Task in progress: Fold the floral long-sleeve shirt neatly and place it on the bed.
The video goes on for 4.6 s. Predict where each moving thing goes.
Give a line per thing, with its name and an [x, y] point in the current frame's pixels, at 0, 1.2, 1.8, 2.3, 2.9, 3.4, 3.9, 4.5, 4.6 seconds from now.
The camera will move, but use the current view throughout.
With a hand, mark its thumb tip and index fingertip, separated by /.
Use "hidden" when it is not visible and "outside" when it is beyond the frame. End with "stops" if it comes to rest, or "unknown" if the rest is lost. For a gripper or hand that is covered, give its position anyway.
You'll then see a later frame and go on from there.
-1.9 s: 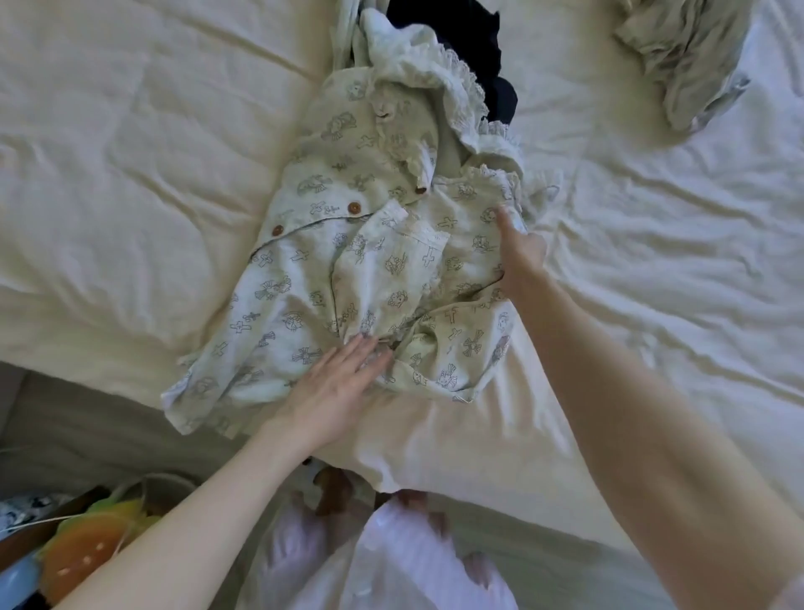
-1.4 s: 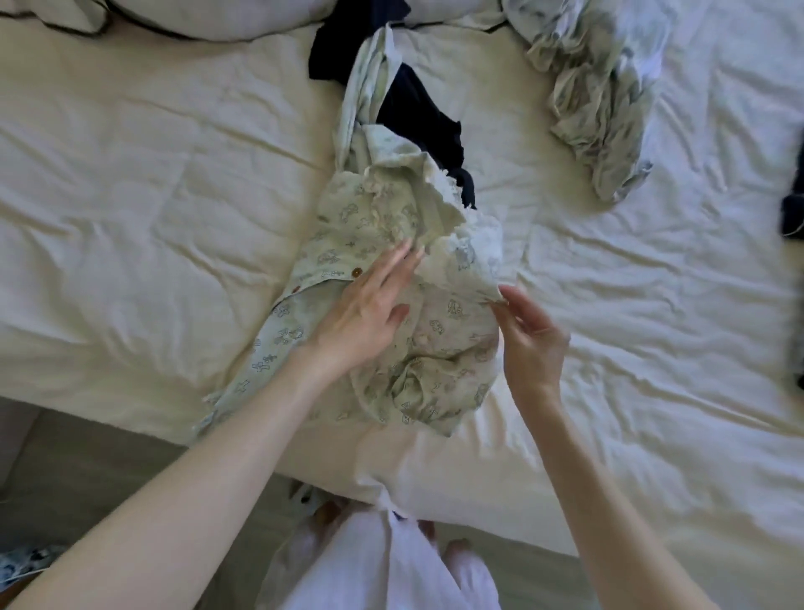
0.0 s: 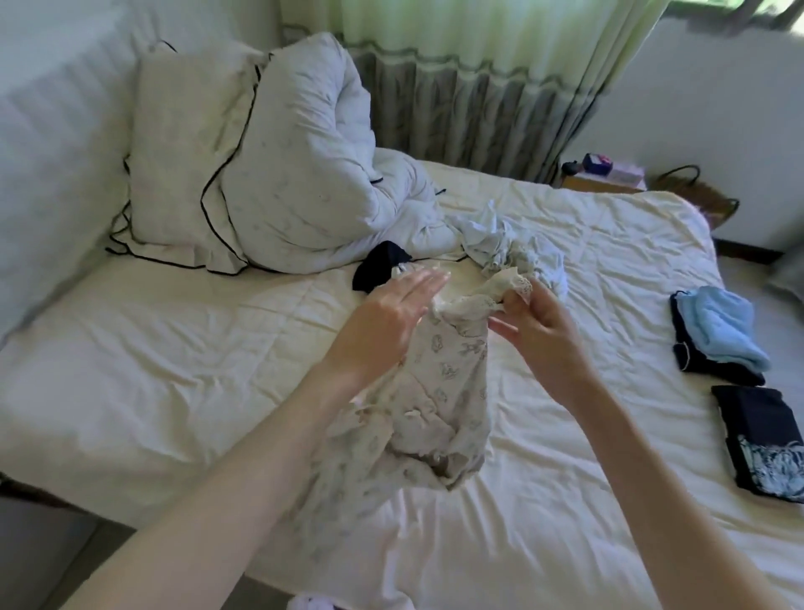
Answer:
pale floral long-sleeve shirt: [415, 384] [332, 387] [328, 451] [327, 457] [339, 486] [335, 450] [307, 313] [282, 354] [272, 354]
left hand: [419, 306]/[444, 269] [235, 244]/[238, 270] [184, 381]/[172, 417] [208, 412]/[193, 378] [192, 411]/[212, 415] [223, 406]/[219, 385] outside [58, 182]/[70, 189] [47, 158]/[58, 169]
right hand: [500, 292]/[485, 286] [403, 194]/[374, 195] [395, 277]/[379, 279] [398, 334]/[385, 315] [430, 362]/[421, 361] [406, 339]/[394, 323] [413, 19]/[416, 30] [385, 138]/[394, 165] [385, 119]/[396, 145]

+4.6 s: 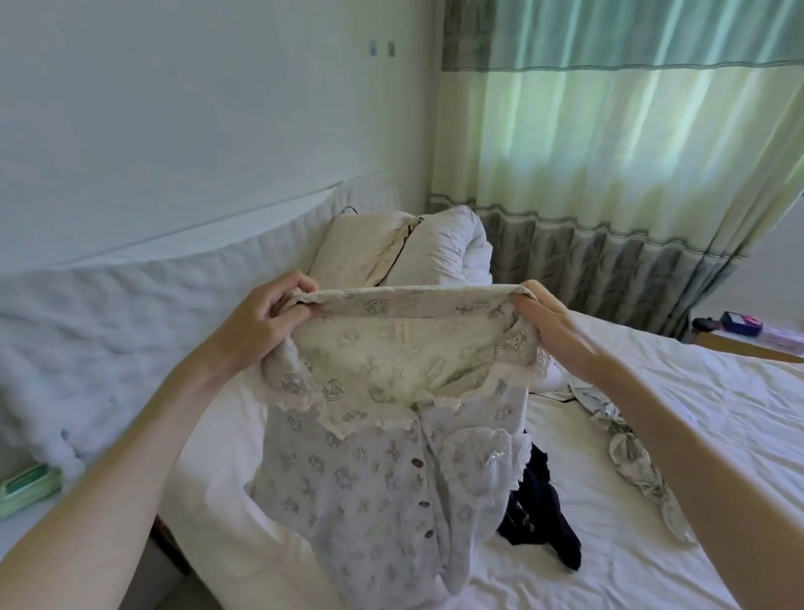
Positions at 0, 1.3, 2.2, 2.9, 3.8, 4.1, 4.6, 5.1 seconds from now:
pale floral long-sleeve shirt: [402, 447] [402, 458] [399, 464] outside [383, 598] [390, 550] [389, 547] [396, 563]
left hand: [322, 304]/[321, 308] [310, 321]/[320, 311] [284, 326]/[291, 318] outside/[223, 585] [318, 431]/[314, 422] [334, 431]/[334, 428] [318, 464]/[317, 456] [275, 565]/[267, 554]
right hand: [509, 291]/[515, 310] [479, 336]/[486, 328] [477, 335]/[508, 341] outside [435, 428]/[452, 432] [419, 434]/[433, 441] [409, 461]/[416, 449] [330, 547]/[337, 515]

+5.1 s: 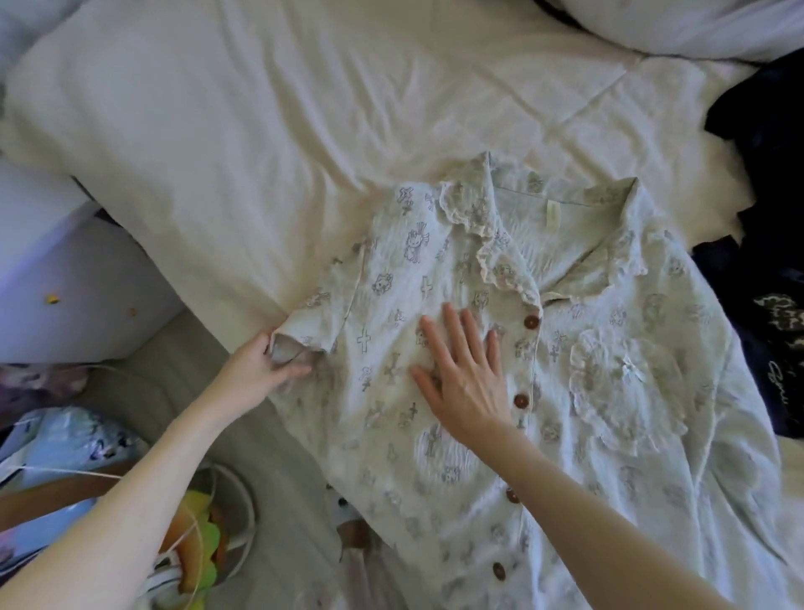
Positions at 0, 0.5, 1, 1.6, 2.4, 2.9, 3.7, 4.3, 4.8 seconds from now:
pale floral long-sleeve shirt: [528, 409] [509, 423] [511, 424] [509, 418] [514, 424] [532, 460] [536, 436] [530, 419] [537, 422]
left hand: [314, 361]/[302, 335] [247, 388]/[257, 366] [259, 259]/[253, 257] [195, 311]/[186, 314] [308, 371]/[314, 340] [444, 463]/[450, 428] [526, 477]/[523, 428] [541, 536]/[566, 490] [485, 488]/[450, 472]
right hand: [414, 364]/[429, 312] [404, 354]/[427, 308] [387, 371]/[404, 323] [384, 370]/[403, 324] [425, 428]/[455, 380] [523, 455]/[507, 433] [602, 495]/[580, 474] [535, 447]/[539, 464] [569, 517]/[602, 548]

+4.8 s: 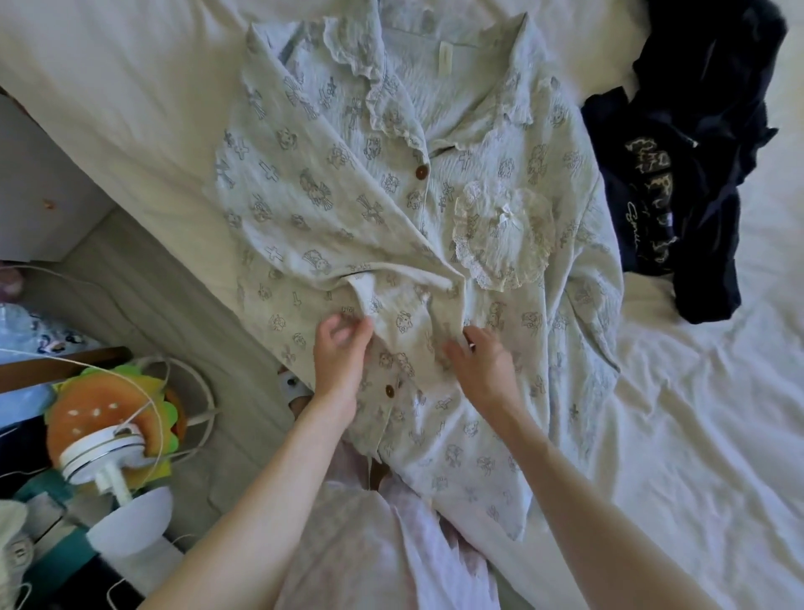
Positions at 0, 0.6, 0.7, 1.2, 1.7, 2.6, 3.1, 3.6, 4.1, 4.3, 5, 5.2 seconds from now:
pale floral long-sleeve shirt: [421, 264] [427, 270] [427, 267] [430, 262] [429, 260] [380, 227] [379, 220] [410, 249] [414, 259] [415, 262] [414, 257] [426, 259]
left hand: [370, 318]/[347, 313] [415, 288]/[378, 227] [434, 276]/[406, 204] [444, 296]/[427, 226] [391, 313]/[402, 288] [238, 200]/[228, 201] [222, 174]/[213, 170] [256, 316]/[262, 306] [287, 383]/[285, 372] [361, 424]/[360, 402] [434, 364]/[429, 297] [438, 371]/[427, 297]
right hand: [443, 340]/[463, 357] [522, 379]/[516, 386] [529, 386]/[524, 395] [516, 409]/[510, 409] [534, 352]/[550, 340] [293, 47]/[307, 55] [291, 41]/[310, 34] [358, 301]/[372, 265] [387, 356]/[397, 301] [419, 387]/[423, 332] [579, 367]/[584, 372] [649, 348]/[657, 362]

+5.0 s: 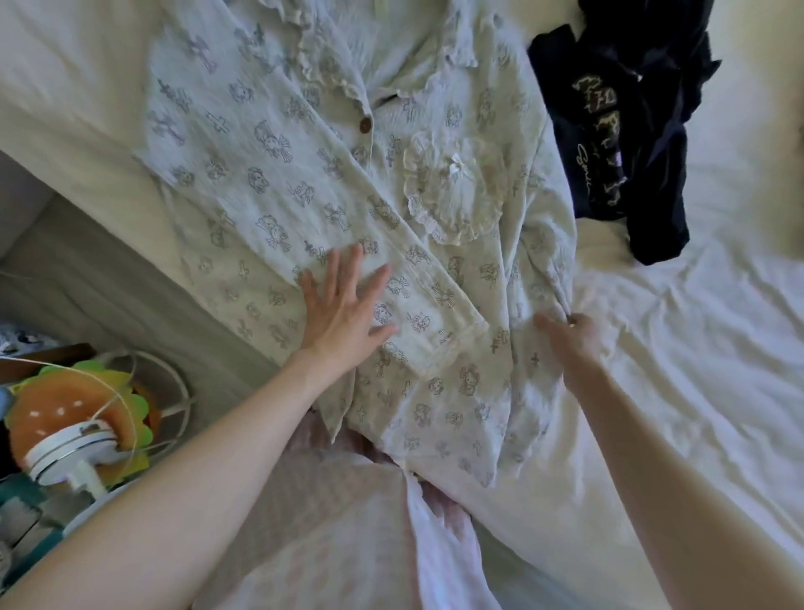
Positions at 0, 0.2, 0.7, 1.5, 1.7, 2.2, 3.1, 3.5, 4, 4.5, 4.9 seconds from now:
pale floral long-sleeve shirt: [371, 220] [379, 219] [361, 193] [359, 181] [354, 192] [349, 193] [387, 198] [383, 205] [360, 199] [343, 202] [325, 197]
left hand: [395, 324]/[384, 257] [401, 331]/[383, 258] [372, 246]/[379, 244] [406, 248]/[415, 285] [344, 280]/[341, 277] [456, 196]/[471, 152] [546, 50]/[535, 44] [545, 69]/[535, 67] [329, 205]/[315, 188] [278, 255]/[259, 267] [216, 262]/[213, 260]
right hand: [540, 317]/[545, 322] [600, 287]/[607, 299] [458, 299]/[448, 289] [401, 333]/[381, 310] [428, 300]/[415, 308] [493, 204]/[476, 209] [528, 204]/[526, 201] [528, 200]/[508, 202] [436, 258]/[426, 261] [336, 272]/[331, 268] [289, 320]/[287, 315]

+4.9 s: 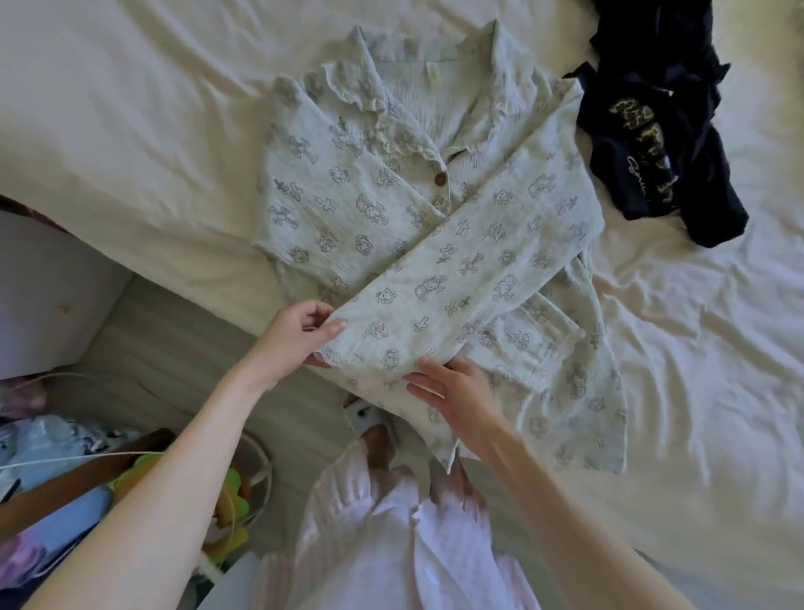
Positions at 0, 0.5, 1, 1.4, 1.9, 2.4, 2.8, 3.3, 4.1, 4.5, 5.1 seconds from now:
pale floral long-sleeve shirt: [433, 245] [429, 247] [434, 259] [444, 301] [460, 316] [504, 316] [456, 213] [437, 145] [426, 159] [426, 159] [430, 167]
left hand: [343, 321]/[342, 320] [293, 305]/[266, 283] [338, 410]/[331, 401] [344, 492]/[336, 484] [334, 533]/[331, 518] [296, 416]/[297, 407] [230, 133]/[234, 136] outside [328, 118]/[315, 85] [339, 220]/[323, 194] [281, 245]/[246, 249]
right hand: [417, 359]/[412, 355] [460, 348]/[459, 347] [486, 394]/[490, 363] [605, 443]/[609, 421] [617, 461]/[614, 459] [697, 352]/[695, 353] [650, 119]/[644, 116] [621, 11]/[622, 18] [516, 143]/[520, 107] [520, 229]/[524, 195] [449, 270]/[436, 242]

